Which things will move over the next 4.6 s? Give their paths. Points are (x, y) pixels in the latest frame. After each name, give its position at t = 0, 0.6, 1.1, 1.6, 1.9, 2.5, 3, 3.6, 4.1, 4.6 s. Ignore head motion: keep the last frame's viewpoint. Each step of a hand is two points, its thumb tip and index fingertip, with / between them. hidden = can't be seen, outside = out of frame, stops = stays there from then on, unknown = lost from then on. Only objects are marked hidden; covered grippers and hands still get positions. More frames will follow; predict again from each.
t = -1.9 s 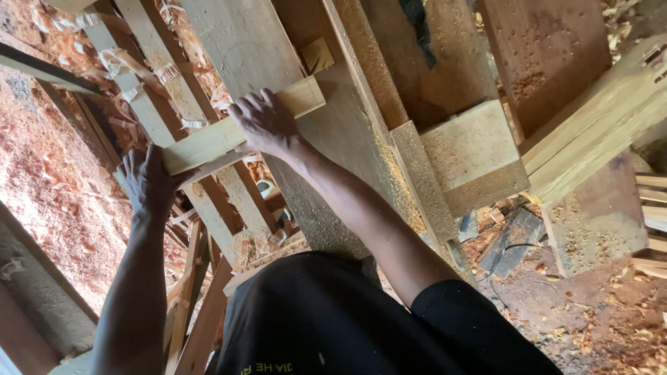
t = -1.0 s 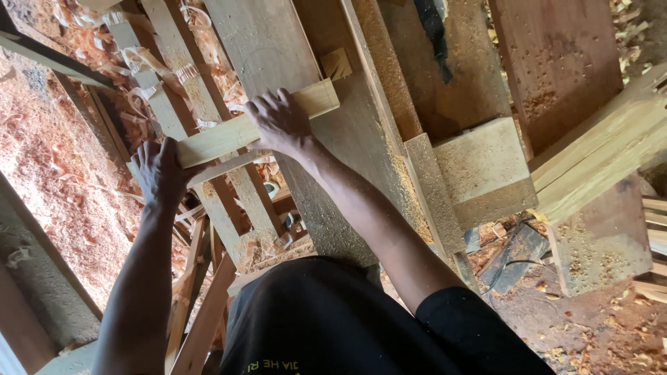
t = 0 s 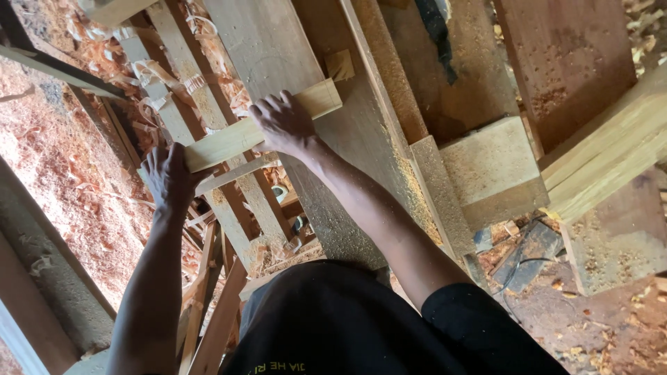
pale wooden beam with mortise slots: (244, 134) (245, 133) (239, 132) (238, 130) (236, 129) (235, 128) (229, 124) (226, 121) (224, 117) (219, 109)
left hand: (210, 176)/(182, 157) (215, 172)/(183, 156) (213, 170)/(182, 152) (213, 169)/(182, 147) (211, 167)/(179, 149) (211, 164)/(180, 146) (207, 162)/(177, 142) (206, 158)/(175, 136) (204, 154)/(174, 133) (200, 147)/(169, 126)
right hand: (255, 146)/(258, 114) (257, 144)/(258, 111) (253, 140)/(255, 110) (250, 139)/(254, 108) (250, 138)/(253, 106) (246, 138)/(253, 105) (243, 135)/(249, 101) (243, 130)/(246, 94) (240, 126)/(244, 92) (237, 121)/(242, 83)

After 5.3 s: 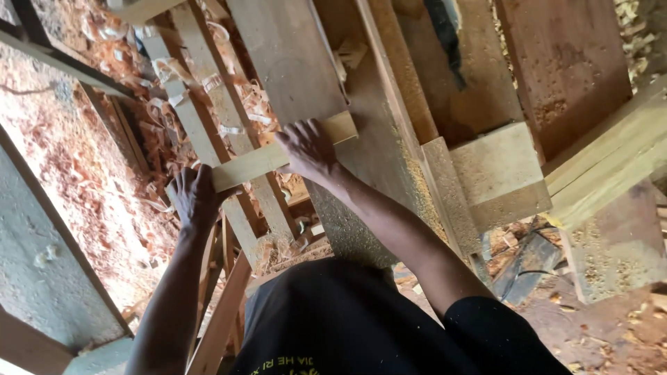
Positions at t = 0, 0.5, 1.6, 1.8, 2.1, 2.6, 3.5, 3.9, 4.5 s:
pale wooden beam with mortise slots: (265, 159) (267, 155) (265, 144) (264, 142) (263, 140) (261, 136) (259, 130) (259, 127) (259, 124)
left hand: (239, 193)/(210, 177) (241, 188)/(210, 173) (239, 178)/(209, 163) (239, 177)/(207, 162) (239, 174)/(206, 160) (237, 171)/(204, 156) (233, 165)/(201, 148) (233, 161)/(200, 146) (233, 157)/(199, 143)
right hand: (277, 171)/(283, 140) (282, 164)/(284, 133) (279, 154)/(279, 122) (278, 154)/(279, 120) (278, 152)/(277, 118) (276, 148)/(277, 114) (274, 141)/(276, 108) stops

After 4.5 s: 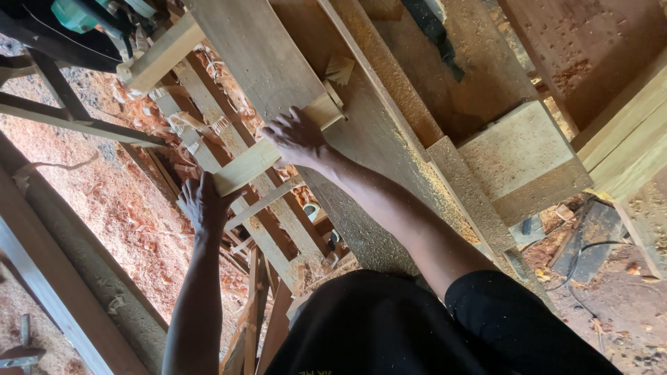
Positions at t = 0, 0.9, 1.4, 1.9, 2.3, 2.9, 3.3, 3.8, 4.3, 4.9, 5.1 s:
left hand: (246, 190)/(213, 184) (245, 190)/(211, 180) (244, 189)/(211, 179) (246, 184)/(211, 175) (246, 191)/(213, 183) (254, 202)/(221, 196) (252, 198)/(219, 192) (251, 194)/(217, 188) (250, 191)/(216, 183) (246, 186)/(214, 177) (245, 185)/(213, 175)
right hand: (275, 167)/(272, 133) (275, 161)/(269, 129) (272, 159)/(268, 126) (273, 157)/(265, 123) (278, 165)/(271, 133) (287, 175)/(280, 145) (282, 173)/(277, 141) (279, 168)/(274, 136) (278, 159)/(273, 131) (276, 157)/(269, 127) (276, 157)/(269, 126)

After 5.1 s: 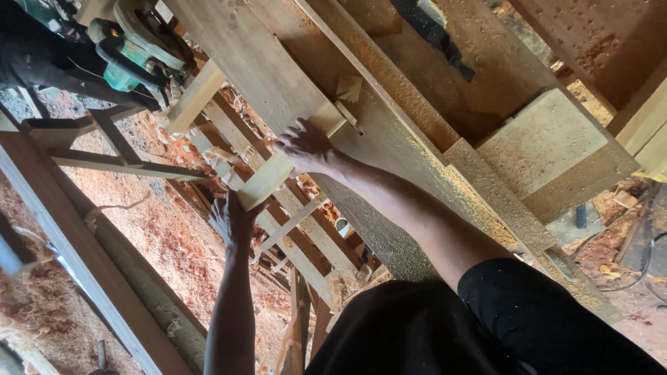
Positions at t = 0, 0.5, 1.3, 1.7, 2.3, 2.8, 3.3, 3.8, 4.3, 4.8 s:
pale wooden beam with mortise slots: (279, 167) (261, 184) (363, 229) (535, 235) outside outside outside stops
left hand: (268, 204)/(238, 199) (248, 224)/(214, 208) (381, 293)/(365, 266) (559, 309)/(560, 308) outside outside outside/(469, 374) (450, 360)/(454, 356) (403, 267)/(400, 275) (402, 261)/(402, 266)
right hand: (293, 174)/(283, 147) (269, 182)/(262, 161) (419, 343)/(432, 312) outside/(637, 359) outside (643, 72)/outside outside (453, 277)/(455, 272) (415, 265)/(414, 261) (422, 259)/(420, 257)

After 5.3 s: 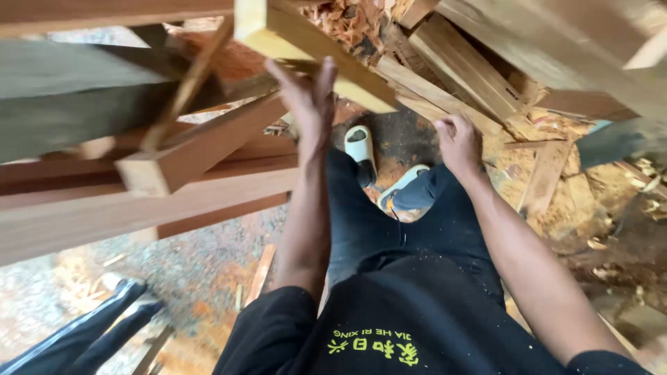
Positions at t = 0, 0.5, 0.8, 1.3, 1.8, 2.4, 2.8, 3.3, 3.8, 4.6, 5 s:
pale wooden beam with mortise slots: (318, 60) (235, 39) outside outside outside outside outside outside outside outside outside
left hand: (328, 60)/(290, 44) (248, 88)/(138, 16) unknown
right hand: (439, 123)/(442, 125) (481, 175)/(480, 148) (487, 134)/outside unknown

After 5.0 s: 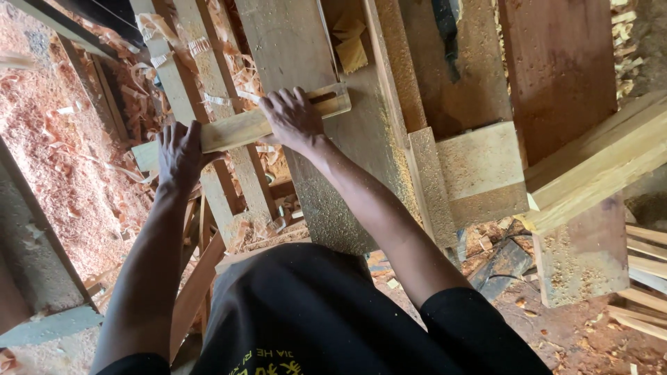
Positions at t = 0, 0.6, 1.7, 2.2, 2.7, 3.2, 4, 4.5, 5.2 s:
pale wooden beam with mortise slots: (244, 128) (243, 124) (243, 122) (243, 120) (243, 118) (242, 116) (243, 112) (244, 110) (243, 107)
left hand: (223, 157)/(198, 129) (216, 152)/(196, 124) (224, 151)/(197, 122) (226, 147)/(196, 121) (222, 146)/(196, 118) (220, 146)/(195, 117) (219, 144)/(196, 113) (220, 141)/(195, 110) (217, 140)/(194, 105)
right hand: (263, 136)/(266, 106) (256, 135)/(266, 99) (263, 133)/(267, 102) (264, 131)/(266, 98) (262, 129)/(265, 96) (263, 127)/(265, 95) (262, 123)/(266, 91) (261, 121)/(265, 89) (257, 118)/(266, 85)

